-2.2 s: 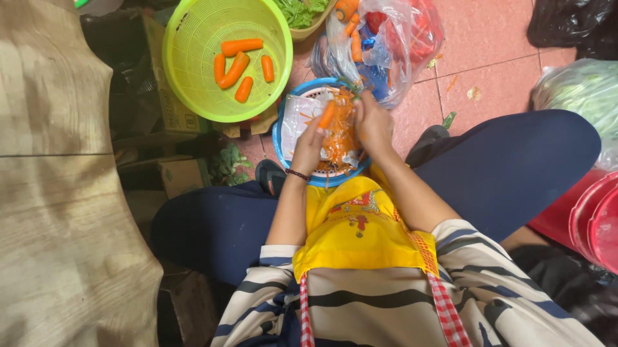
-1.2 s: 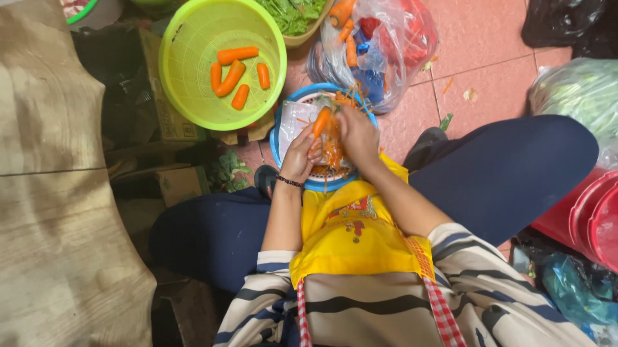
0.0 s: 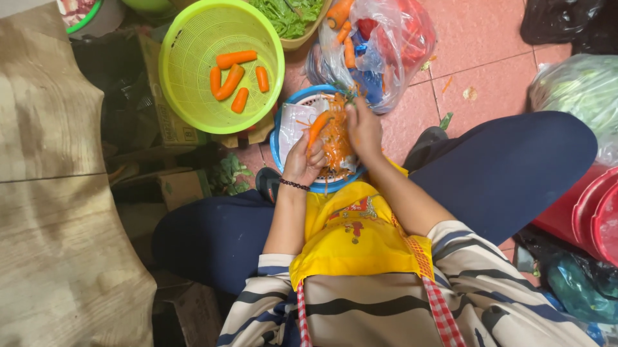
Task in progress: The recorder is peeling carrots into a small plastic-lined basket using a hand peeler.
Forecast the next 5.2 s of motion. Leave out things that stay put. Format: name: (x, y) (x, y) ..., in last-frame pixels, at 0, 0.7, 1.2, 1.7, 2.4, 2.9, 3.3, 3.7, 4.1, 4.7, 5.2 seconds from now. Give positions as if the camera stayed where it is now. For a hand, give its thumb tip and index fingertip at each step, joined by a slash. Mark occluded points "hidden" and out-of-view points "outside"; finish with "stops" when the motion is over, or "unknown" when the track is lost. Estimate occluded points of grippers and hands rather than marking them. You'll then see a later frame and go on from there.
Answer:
green-handled vegetable peeler: (351, 96) (332, 115) (316, 132) (324, 116) (317, 131) (327, 118) (347, 109) (346, 113) (343, 105) (379, 81) (353, 77)
slender carrot: (317, 128) (319, 129) (312, 126) (315, 131) (317, 136) (317, 134) (327, 138) (321, 132) (318, 135) (271, 110) (240, 88)
left hand: (305, 128)/(324, 120) (311, 140)/(318, 128) (305, 142)/(306, 129) (305, 140)/(312, 130) (307, 143)/(313, 137) (305, 143)/(312, 136) (313, 143)/(319, 139) (309, 140)/(314, 137) (308, 142)/(318, 137) (269, 123)/(272, 107) (272, 125)/(277, 106)
right hand: (348, 108)/(349, 109) (339, 124)/(339, 118) (327, 141)/(328, 134) (334, 127)/(335, 122) (325, 140)/(330, 139) (335, 129)/(336, 125) (348, 120)/(349, 121) (347, 124)/(350, 124) (347, 118)/(347, 114) (372, 85)/(382, 72) (349, 79)/(356, 66)

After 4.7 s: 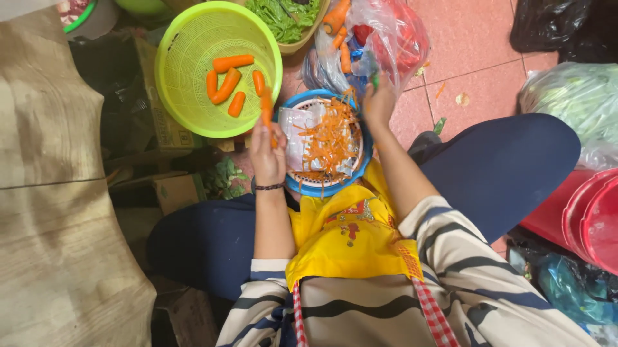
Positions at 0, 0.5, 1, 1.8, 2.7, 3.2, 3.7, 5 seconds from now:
green-handled vegetable peeler: (375, 82) (349, 78) (370, 91) (373, 57) (332, 90) (364, 85) (370, 79) (377, 83)
slender carrot: (267, 111) (235, 91) stops
long unpeeled carrot: hidden hidden hidden (367, 72) (309, 91) (343, 46) stops
left hand: (264, 124)/(267, 109) (267, 126)/(272, 107) (281, 120)/(283, 104) (287, 122)/(289, 107) (343, 144)/(339, 140) (324, 154)/(320, 146) (324, 149)/(321, 142) (323, 144)/(323, 138)
right hand: (368, 86)/(378, 73) (345, 80)/(352, 66) (375, 95)/(371, 93) (371, 69)/(378, 67) (303, 100)/(324, 91) (358, 94)/(362, 97) (369, 90)/(370, 91) (369, 89)/(375, 80)

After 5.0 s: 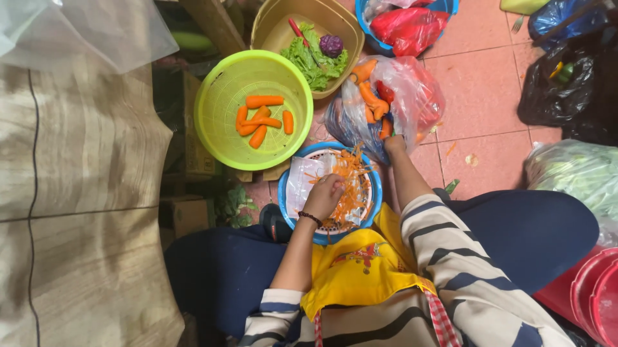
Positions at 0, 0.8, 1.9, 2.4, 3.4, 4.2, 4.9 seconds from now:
green-handled vegetable peeler: (391, 131) (349, 118) (372, 126) (357, 160) (359, 187) (365, 188) (330, 196)
thick tapered carrot: (385, 128) hidden (362, 131) (336, 155) (337, 190) (345, 191) (310, 183)
left hand: (344, 189)/(343, 182) (345, 193)/(345, 186) (348, 196)/(349, 189) (322, 167)/(319, 157) (344, 195)/(334, 191) (340, 194)/(345, 199) (297, 175)/(311, 170)
right hand: (383, 136)/(389, 128) (341, 126)/(338, 120) (366, 128)/(377, 127) (334, 169)/(348, 155) (348, 178)/(347, 191) (347, 182)/(352, 188) (333, 204)/(328, 190)

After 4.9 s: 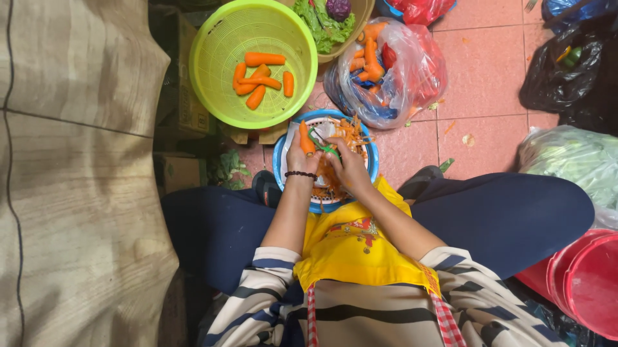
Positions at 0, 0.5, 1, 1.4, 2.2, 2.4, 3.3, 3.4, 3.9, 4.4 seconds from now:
green-handled vegetable peeler: (325, 146) (322, 152) (354, 129) (340, 145) (326, 164) (351, 134) (338, 140) (344, 140) (322, 160) (335, 144)
thick tapered carrot: (306, 139) (304, 142) (328, 148) (329, 160) (317, 159) (329, 160) (325, 161) (322, 159) (310, 150) (320, 162)
left hand: (293, 128)/(308, 126) (290, 136)/(304, 130) (321, 136)/(330, 136) (323, 146)/(327, 143) (307, 151)/(314, 144) (319, 152)/(331, 149) (316, 151)/(325, 148) (312, 151)/(321, 147) (299, 143)/(307, 142) (313, 149)/(321, 150)
right hand: (328, 154)/(324, 139) (324, 162)/(324, 153) (355, 139)/(357, 134) (347, 156)/(348, 155) (335, 171)/(339, 171) (356, 148)/(360, 147) (342, 152)/(348, 154) (349, 153)/(354, 154) (327, 169)/(332, 169) (343, 154)/(346, 157)

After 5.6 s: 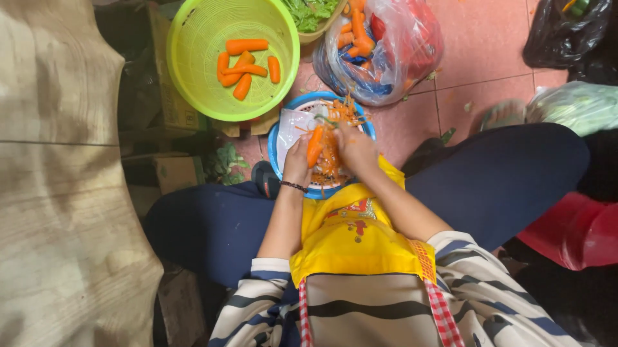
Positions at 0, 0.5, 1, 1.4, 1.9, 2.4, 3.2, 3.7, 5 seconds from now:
green-handled vegetable peeler: (329, 122) (328, 122) (319, 140) (308, 149) (318, 133) (321, 136) (311, 151) (325, 124) (310, 152)
thick tapered carrot: (315, 146) (319, 142) (308, 139) (304, 136) (313, 142) (312, 140) (306, 141) (316, 147) (306, 141)
left hand: (304, 136)/(315, 135) (308, 136)/(320, 136) (295, 130)/(308, 129) (293, 128)/(300, 124) (304, 133)/(314, 131) (301, 134)/(307, 126) (294, 130)/(309, 124) (305, 134)/(316, 131) (290, 127)/(311, 122)
right hand: (336, 133)/(341, 136) (334, 133)/(341, 135) (326, 148)/(334, 153) (317, 160)/(321, 154) (327, 143)/(333, 145) (329, 147)/(333, 146) (319, 161)/(326, 158) (335, 136)/(340, 139) (316, 161)/(323, 161)

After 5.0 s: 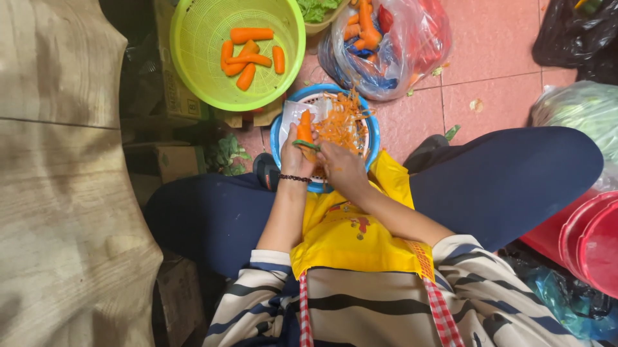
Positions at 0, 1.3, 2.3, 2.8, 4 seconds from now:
green-handled vegetable peeler: (309, 146) (334, 104) (307, 147) (324, 111) (328, 116)
thick tapered carrot: (305, 135) (321, 137) (302, 135) (310, 139) (306, 137)
left hand: (290, 120)/(311, 116) (307, 127)/(324, 124) (291, 127)/(304, 118) (299, 130)/(310, 121) (293, 128)/(305, 128)
right hand: (315, 155)/(322, 155) (343, 123)/(346, 119) (315, 155)/(320, 154) (331, 123)/(334, 121) (332, 129)/(339, 132)

